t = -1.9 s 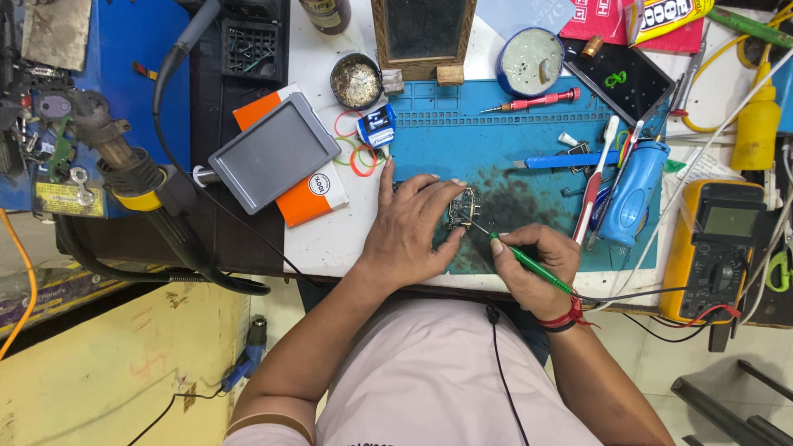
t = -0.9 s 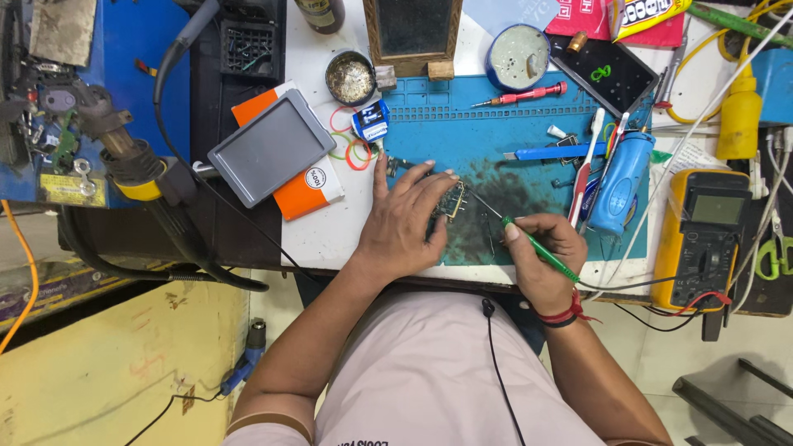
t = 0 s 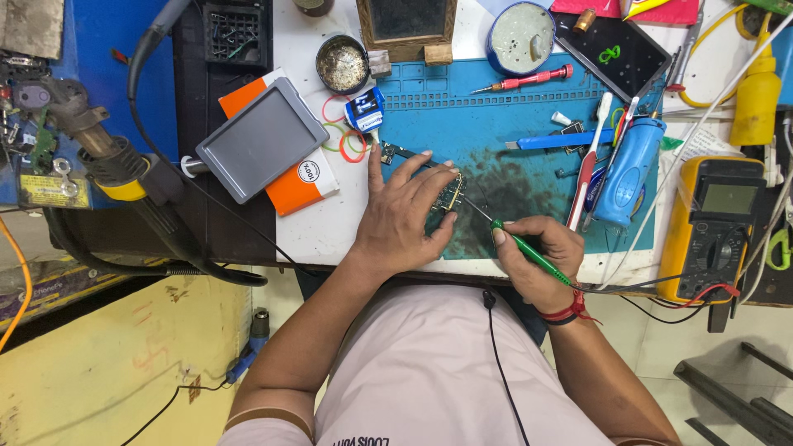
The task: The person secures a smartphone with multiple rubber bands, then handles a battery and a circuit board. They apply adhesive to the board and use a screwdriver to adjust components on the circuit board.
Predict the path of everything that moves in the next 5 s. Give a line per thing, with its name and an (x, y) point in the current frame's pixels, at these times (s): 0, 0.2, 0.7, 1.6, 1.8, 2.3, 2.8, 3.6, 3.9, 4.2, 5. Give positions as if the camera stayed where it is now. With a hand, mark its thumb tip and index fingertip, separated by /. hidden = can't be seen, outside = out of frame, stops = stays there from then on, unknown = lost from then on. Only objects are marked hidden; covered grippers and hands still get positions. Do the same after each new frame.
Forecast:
green-handled soldering iron: (518, 243) (518, 243) (518, 243) (520, 246) (520, 246) (521, 246) (520, 246) (519, 246) (524, 246) (534, 245) (520, 244)
phone circuit board: (447, 185) (448, 185) (448, 185) (450, 185) (449, 185) (449, 185) (449, 184) (450, 185) (449, 185) (452, 187) (470, 188)
left hand: (451, 218)/(452, 174) (450, 219)/(452, 174) (450, 219)/(452, 174) (450, 219)/(452, 174) (450, 219)/(452, 174) (451, 218)/(453, 174) (451, 219)/(453, 174) (451, 218)/(453, 174) (451, 218)/(453, 174) (452, 218)/(451, 176) (435, 208)/(444, 188)
right hand: (500, 232)/(507, 230) (500, 232)/(507, 229) (499, 232)/(507, 231) (503, 235)/(509, 234) (504, 236)/(509, 235) (504, 235)/(510, 234) (502, 236)/(508, 235) (502, 235)/(508, 235) (504, 234)/(512, 234) (517, 230)/(525, 228) (501, 233)/(510, 230)

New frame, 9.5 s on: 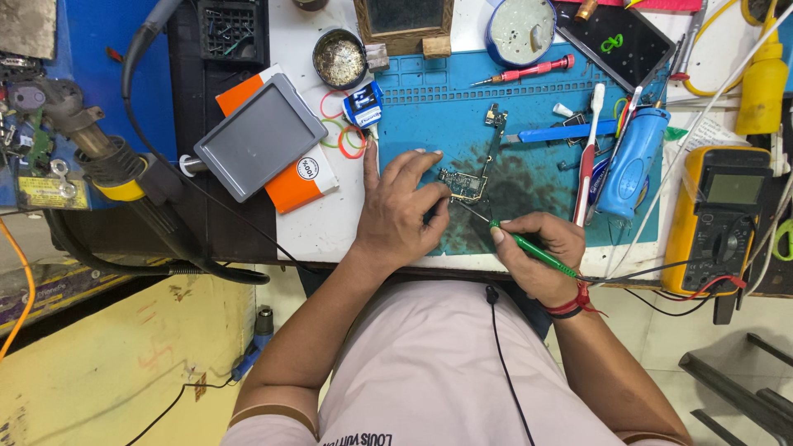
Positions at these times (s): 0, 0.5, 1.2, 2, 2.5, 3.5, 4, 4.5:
green-handled soldering iron: (517, 239) (517, 239) (537, 238) (525, 223) (535, 224) stops
phone circuit board: (471, 183) (471, 183) (469, 182) (460, 171) stops
right hand: (499, 231)/(505, 228) (498, 231)/(505, 228) (516, 226)/(526, 223) (507, 213)/(518, 207) (518, 210)/(531, 210) stops

